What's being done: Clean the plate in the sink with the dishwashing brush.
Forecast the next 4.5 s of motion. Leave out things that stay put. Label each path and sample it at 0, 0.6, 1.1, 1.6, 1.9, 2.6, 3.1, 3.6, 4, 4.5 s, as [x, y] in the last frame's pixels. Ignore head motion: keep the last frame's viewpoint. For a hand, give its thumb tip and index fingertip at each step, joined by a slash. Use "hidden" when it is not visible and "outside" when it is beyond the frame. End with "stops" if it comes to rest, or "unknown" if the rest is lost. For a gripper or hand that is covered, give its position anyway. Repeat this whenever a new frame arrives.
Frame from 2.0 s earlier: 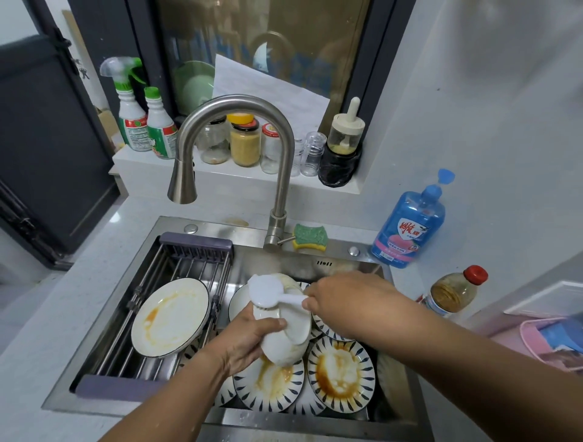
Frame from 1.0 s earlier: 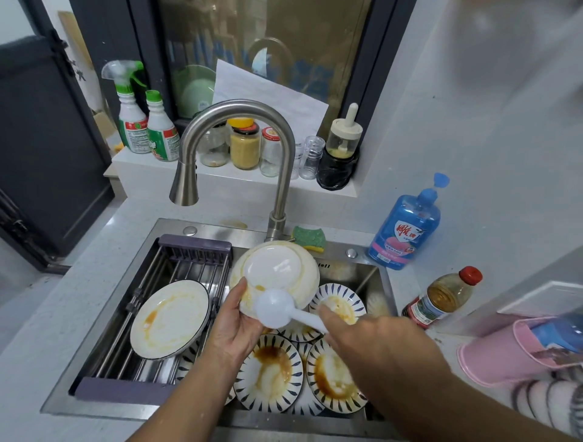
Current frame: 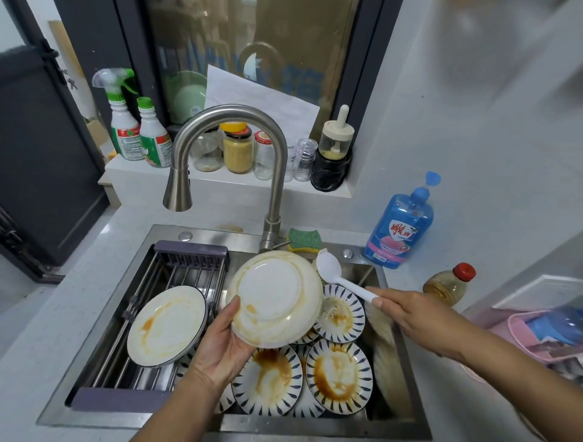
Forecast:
white dishwashing brush: [353, 288] [330, 298] [303, 314] [302, 280] [345, 283] [331, 290] [270, 294] [244, 283] [281, 302] [302, 329]
blue-striped plate: [274, 299] [271, 296] [276, 305] [272, 317] [281, 298] [281, 307] [259, 307] [188, 304] [171, 314] [170, 316]
left hand: [249, 303]/[267, 289] [256, 294]/[268, 284] [263, 302]/[271, 291] [273, 320]/[278, 302] [272, 320]/[281, 310] [263, 341]/[266, 322] [236, 323]/[243, 306] [174, 329]/[182, 324] [167, 342]/[179, 339] [166, 349]/[174, 354]
right hand: [374, 298]/[361, 288] [346, 301]/[339, 289] [326, 319]/[315, 313] [321, 277]/[324, 289] [357, 279]/[360, 296] [308, 314]/[316, 317] [288, 298]/[290, 307] [257, 284]/[267, 298] [293, 303]/[299, 315] [315, 329]/[323, 345]

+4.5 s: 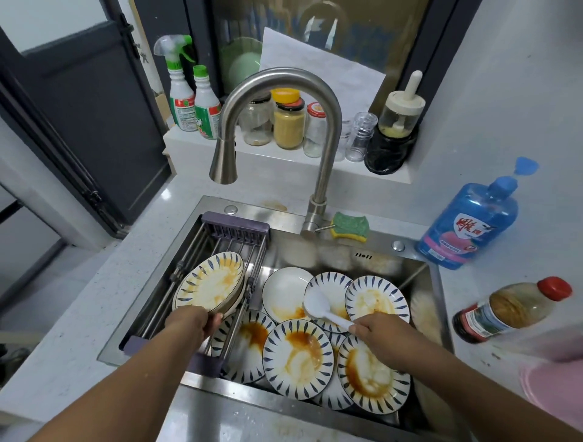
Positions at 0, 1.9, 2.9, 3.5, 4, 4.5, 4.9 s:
white dishwashing brush: [337, 320] [330, 299] [369, 295] [322, 296] [307, 305] [334, 308] [347, 296]
blue-striped plate: [298, 358] [303, 340] [376, 306] [377, 301] stops
blue-striped plate: [244, 346] [244, 346] [244, 346] hidden hidden [296, 323] [326, 300]
left hand: [205, 315]/[211, 321] [274, 347]/[280, 338] [353, 312]/[351, 302] unknown
right hand: [351, 323]/[358, 341] [345, 307]/[340, 309] [378, 302]/[375, 297] [331, 302]/[330, 295] [319, 310]/[315, 306] [347, 310]/[345, 311] [364, 306]/[355, 296]

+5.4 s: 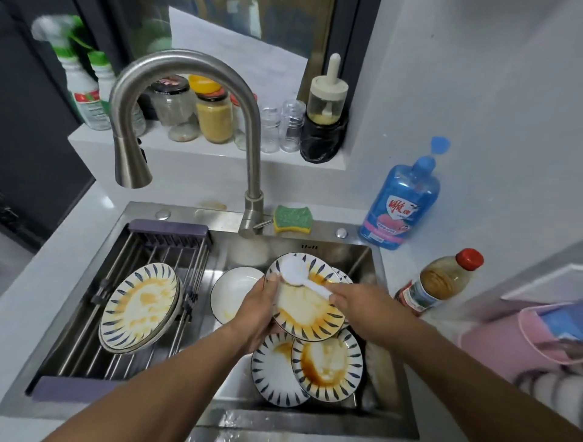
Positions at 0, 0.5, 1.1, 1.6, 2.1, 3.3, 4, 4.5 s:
white dishwashing brush: [316, 287] [336, 285] [325, 291] [314, 292] [334, 287] [315, 323] [350, 287] [354, 293]
blue-striped plate: [308, 296] [317, 296] [321, 296] [319, 293] [311, 302] [310, 294] [293, 305] [313, 331]
left hand: [274, 271]/[288, 280] [287, 264]/[299, 271] [286, 263]/[302, 271] [275, 262]/[295, 271] [269, 264]/[288, 277] [270, 254]/[286, 275] [268, 266]/[284, 288] [289, 355]/[316, 343]
right hand: [333, 294]/[324, 292] [351, 294]/[341, 284] [341, 299]/[330, 290] [330, 300]/[319, 285] [352, 300]/[341, 290] [331, 327]/[317, 312] [329, 317]/[336, 320] [346, 301]/[345, 325]

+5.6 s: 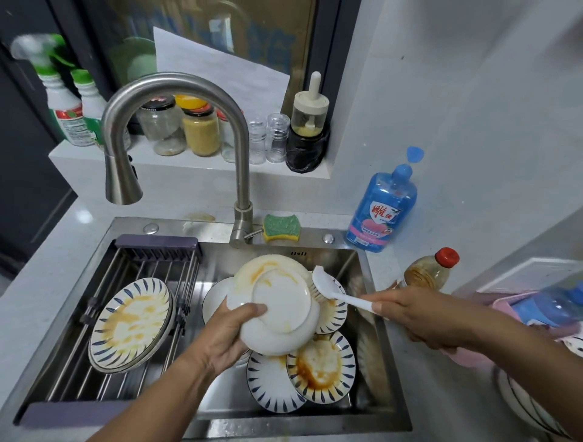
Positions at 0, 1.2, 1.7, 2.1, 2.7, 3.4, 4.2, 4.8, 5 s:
white dishwashing brush: [353, 302] [350, 281] [296, 300] [330, 302] [315, 306] [338, 269] [338, 281] [334, 289] [334, 296]
blue-striped plate: [273, 304] [268, 295] [280, 312] [278, 317] [289, 311] [289, 308] [261, 285] [260, 273] [258, 277]
left hand: [268, 312]/[266, 289] [262, 306]/[264, 291] [275, 308]/[283, 298] [271, 301]/[280, 294] [269, 297]/[285, 293] [274, 308]/[282, 288] [256, 283]/[256, 274] [253, 272]/[257, 274] [246, 278]/[253, 278]
right hand: [373, 301]/[354, 296] [372, 279]/[353, 277] [316, 306]/[305, 296] [352, 318]/[338, 303] [340, 318]/[322, 302] [318, 299]/[328, 273] [358, 290]/[341, 276] [362, 306]/[346, 276] [363, 314]/[344, 286]

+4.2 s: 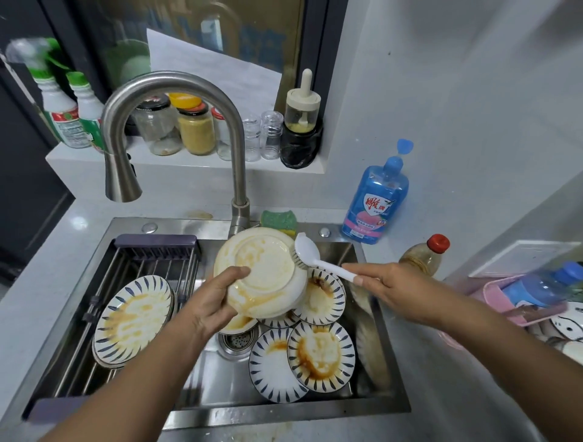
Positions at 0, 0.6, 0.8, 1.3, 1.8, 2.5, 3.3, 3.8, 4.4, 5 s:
white dishwashing brush: [334, 269] [331, 275] [331, 282] [332, 272] [292, 301] [258, 323] [258, 314] [276, 296] [282, 296] [292, 281]
blue-striped plate: [261, 272] [260, 261] [258, 265] [260, 294] [229, 337] [206, 357] [213, 347] [211, 327] stops
left hand: [256, 274]/[255, 267] [252, 264]/[256, 267] [246, 270]/[253, 271] [251, 304]/[251, 290] [249, 363]/[264, 335] [238, 377]/[231, 334] [244, 364]/[217, 343] [251, 331]/[246, 340] [240, 331]/[247, 338] [245, 306]/[238, 314]
right hand: [354, 277]/[338, 265] [358, 290]/[342, 263] [359, 298]/[340, 273] [349, 281]/[336, 267] [301, 318]/[317, 324] [271, 328]/[284, 325] [272, 319]/[282, 314] [284, 306]/[293, 304] [289, 304]/[300, 304] [298, 292]/[309, 296]

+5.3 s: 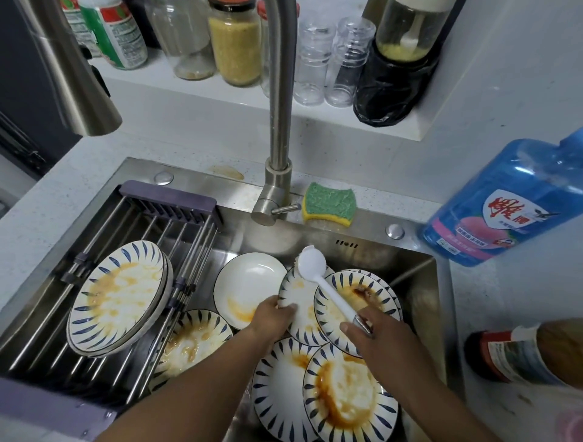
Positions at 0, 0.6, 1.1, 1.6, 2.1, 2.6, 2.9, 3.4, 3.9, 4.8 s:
white dishwashing brush: [336, 297] [343, 298] [339, 286] [333, 288] [330, 289] [346, 301] [350, 303] [332, 305] [320, 307] [311, 323]
blue-striped plate: [305, 305] [307, 295] [293, 284] [286, 281] [290, 279] [348, 310] [355, 306] stops
white plate with a thin dark rim: [250, 289] [250, 289] [250, 289] [250, 289] [250, 289] [250, 289] [250, 289] [250, 289] [254, 290] [271, 338]
left hand: [298, 301]/[296, 305] [299, 285]/[297, 292] [266, 264]/[267, 273] [262, 262]/[266, 264] [257, 259]/[258, 259] [308, 297]/[315, 304] [323, 292]/[319, 286] [276, 308]/[285, 316] [271, 316]/[274, 310] [259, 381]/[264, 340]
right hand: [344, 319]/[357, 328] [349, 320]/[360, 328] [347, 313]/[356, 315] [339, 311]/[352, 311] [338, 315]/[352, 321] [354, 324]/[367, 326] [359, 326]/[374, 336] [341, 323]/[354, 331] [328, 325]/[342, 331] [328, 340]/[318, 315]

